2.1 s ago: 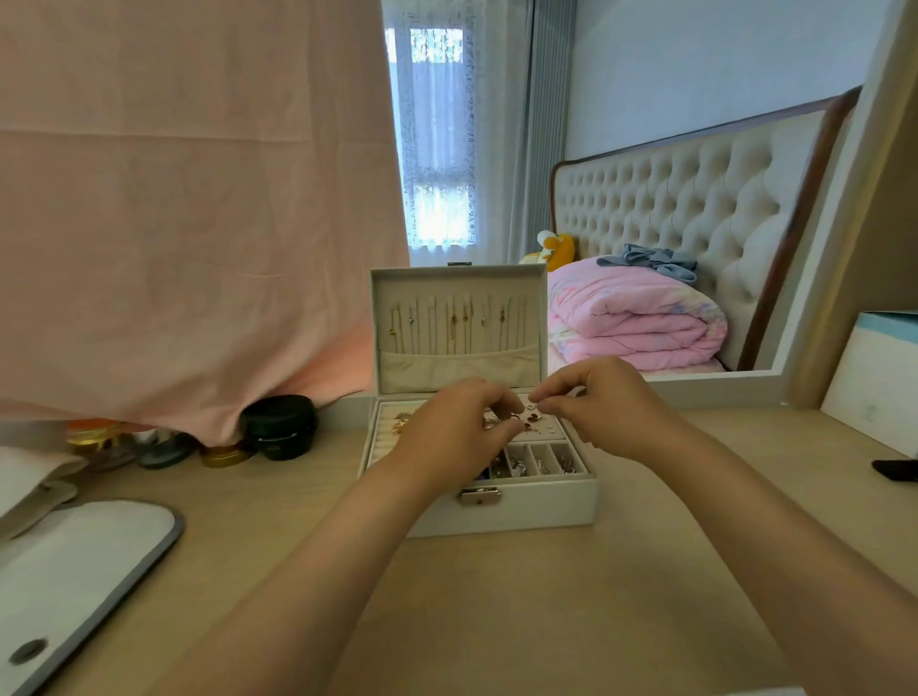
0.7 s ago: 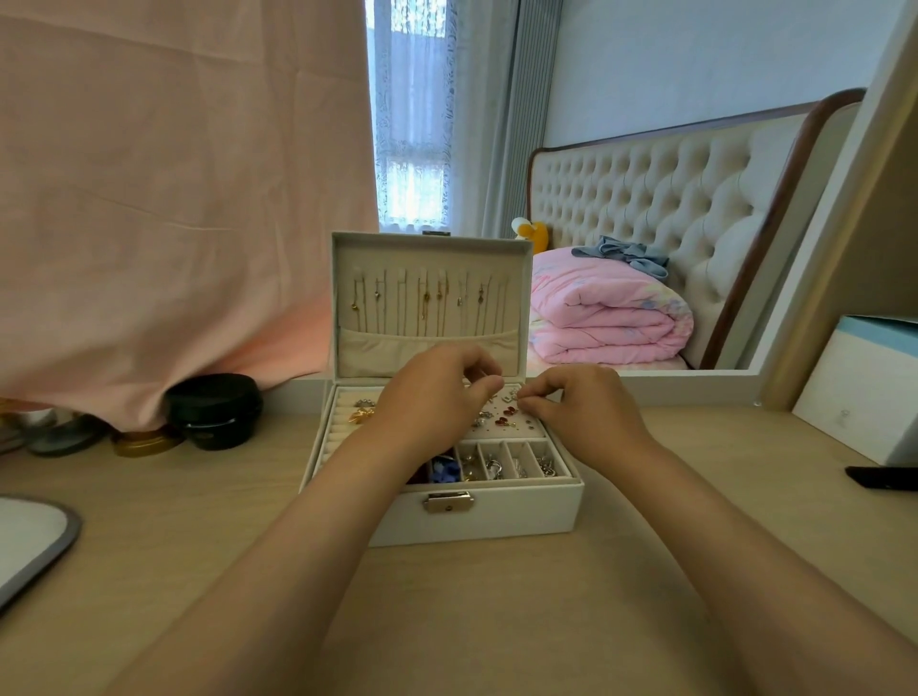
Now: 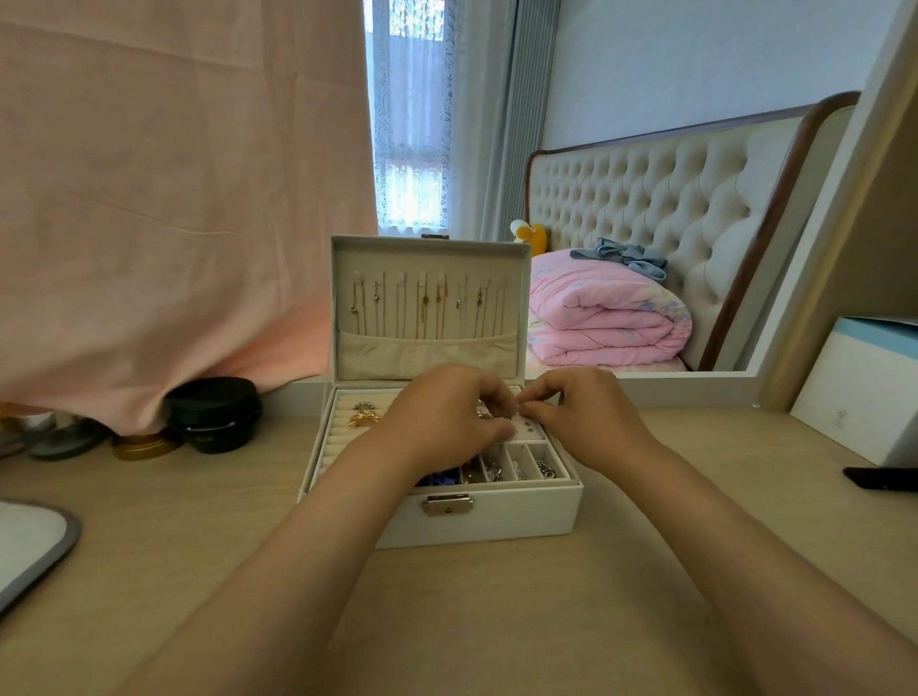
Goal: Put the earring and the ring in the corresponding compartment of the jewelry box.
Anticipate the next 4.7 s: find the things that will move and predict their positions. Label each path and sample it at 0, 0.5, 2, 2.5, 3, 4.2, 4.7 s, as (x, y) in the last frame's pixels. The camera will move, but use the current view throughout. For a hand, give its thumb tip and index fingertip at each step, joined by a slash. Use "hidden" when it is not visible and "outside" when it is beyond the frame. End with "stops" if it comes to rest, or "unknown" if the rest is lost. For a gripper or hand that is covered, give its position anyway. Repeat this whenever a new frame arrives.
small silver ring: hidden hidden (428, 360) (344, 334) (361, 392) stops
left hand: (514, 421)/(518, 404) (507, 407)/(510, 405) (441, 340)/(439, 343) (343, 327)/(355, 337) (348, 403)/(344, 370) (346, 390)/(331, 351) (357, 292)/(303, 241)
right hand: (521, 404)/(516, 402) (517, 406)/(515, 408) (438, 367)/(441, 352) (350, 335)/(344, 327) (358, 384)/(359, 382) (395, 368)/(376, 351) (512, 302)/(551, 255)

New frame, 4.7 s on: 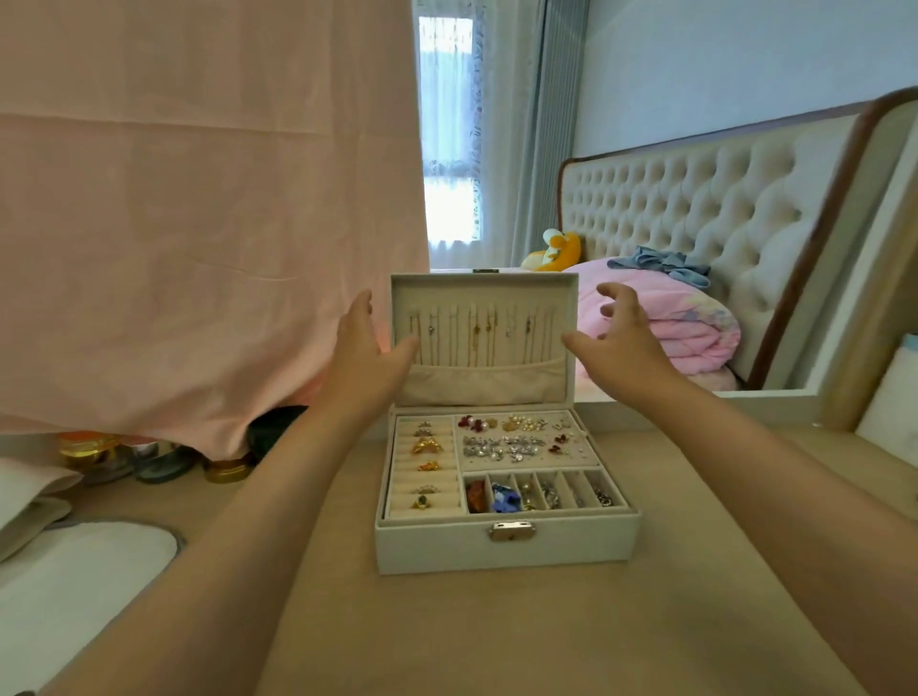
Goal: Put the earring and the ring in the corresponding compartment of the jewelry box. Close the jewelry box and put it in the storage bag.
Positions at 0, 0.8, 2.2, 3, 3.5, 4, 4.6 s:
white jewelry box: (499, 478) (497, 465) (493, 472) (477, 512) (224, 555) outside (3, 693)
white storage bag with gray trim: (50, 560) (50, 560) (50, 560) (50, 560) (50, 560) (50, 560) outside
left hand: (418, 329)/(367, 283) (401, 397)/(407, 375) (493, 562)/(487, 464) (403, 501)/(365, 469) outside outside outside
right hand: (562, 331)/(598, 285) (599, 398)/(595, 371) (587, 511)/(577, 444) (524, 513)/(601, 447) (229, 565)/(364, 433) outside/(105, 504) outside

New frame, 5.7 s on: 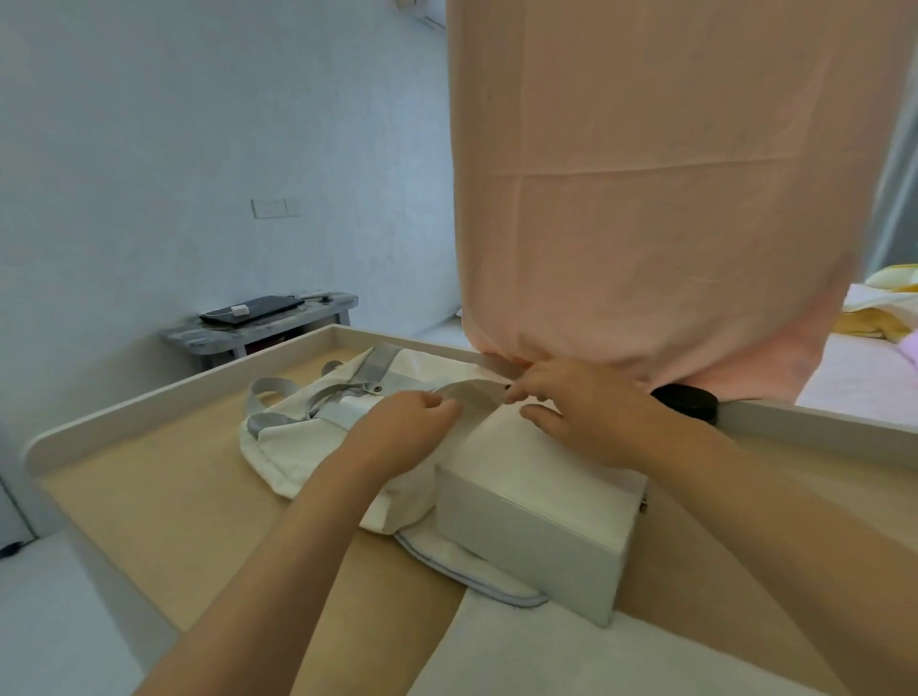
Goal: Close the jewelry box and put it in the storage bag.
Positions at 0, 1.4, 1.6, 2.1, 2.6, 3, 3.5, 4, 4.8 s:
white jewelry box: (542, 502) (500, 461) (500, 473) (492, 488) (492, 488) (485, 481) (481, 482) (448, 477) (405, 445)
white storage bag with gray trim: (359, 438) (354, 462) (347, 464) (352, 434) (350, 428) (356, 430) (372, 434) (397, 433) (388, 430)
left hand: (455, 403)/(452, 422) (394, 403)/(431, 372) (413, 408)/(446, 396) (452, 368)/(461, 361) (465, 361)/(469, 365) (459, 377)/(491, 380) (451, 379)/(487, 365) (448, 376)/(498, 356) (371, 377)/(457, 330)
right hand: (523, 407)/(502, 400) (496, 536)/(468, 456) (492, 551)/(458, 464) (466, 376)/(490, 376) (515, 352)/(512, 354) (552, 428)/(526, 420) (566, 526)/(520, 443) (531, 503)/(485, 427) (474, 473)/(413, 408)

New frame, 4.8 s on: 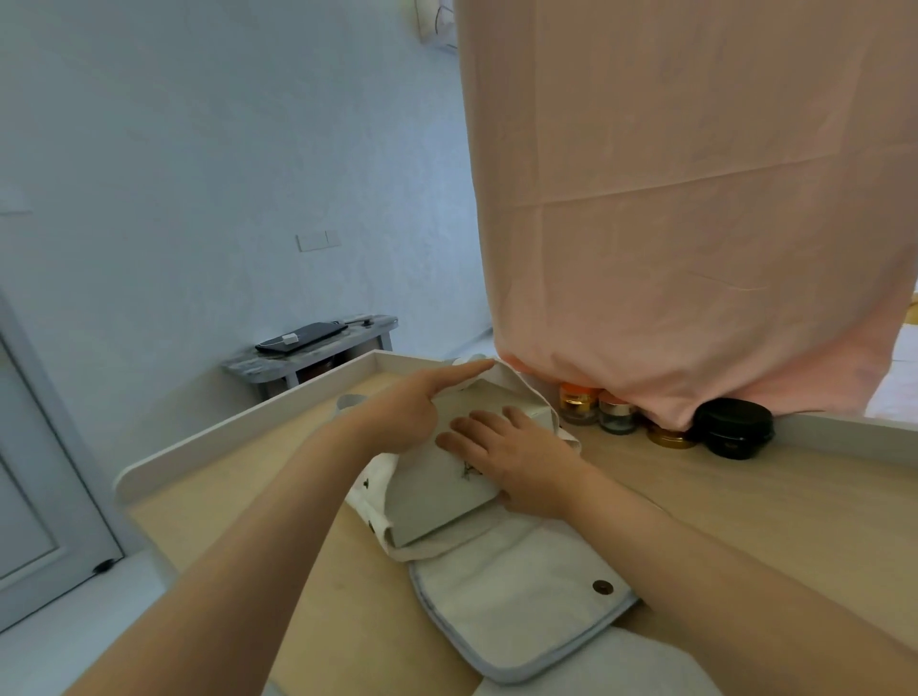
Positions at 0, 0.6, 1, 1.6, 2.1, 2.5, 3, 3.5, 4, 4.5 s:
white storage bag with gray trim: (423, 466) (406, 452) (413, 454) (428, 461) (445, 477) (452, 486) (441, 478) (434, 477) (433, 474) (442, 477)
left hand: (408, 409)/(487, 359) (398, 413)/(463, 352) (462, 455)/(473, 422) (460, 473)/(448, 411) (488, 471)/(466, 414) (487, 434)/(476, 410) (493, 429)/(490, 426) (481, 425)/(487, 420) (488, 425)/(489, 423) (469, 424)/(487, 398)
right hand: (513, 498)/(450, 436) (474, 472)/(432, 426) (524, 445)/(485, 404) (523, 513)/(497, 482) (626, 575)/(568, 545) (570, 461)/(555, 458) (511, 417)/(525, 433) (496, 410)/(507, 423) (494, 417)/(516, 420) (488, 415)/(489, 387)

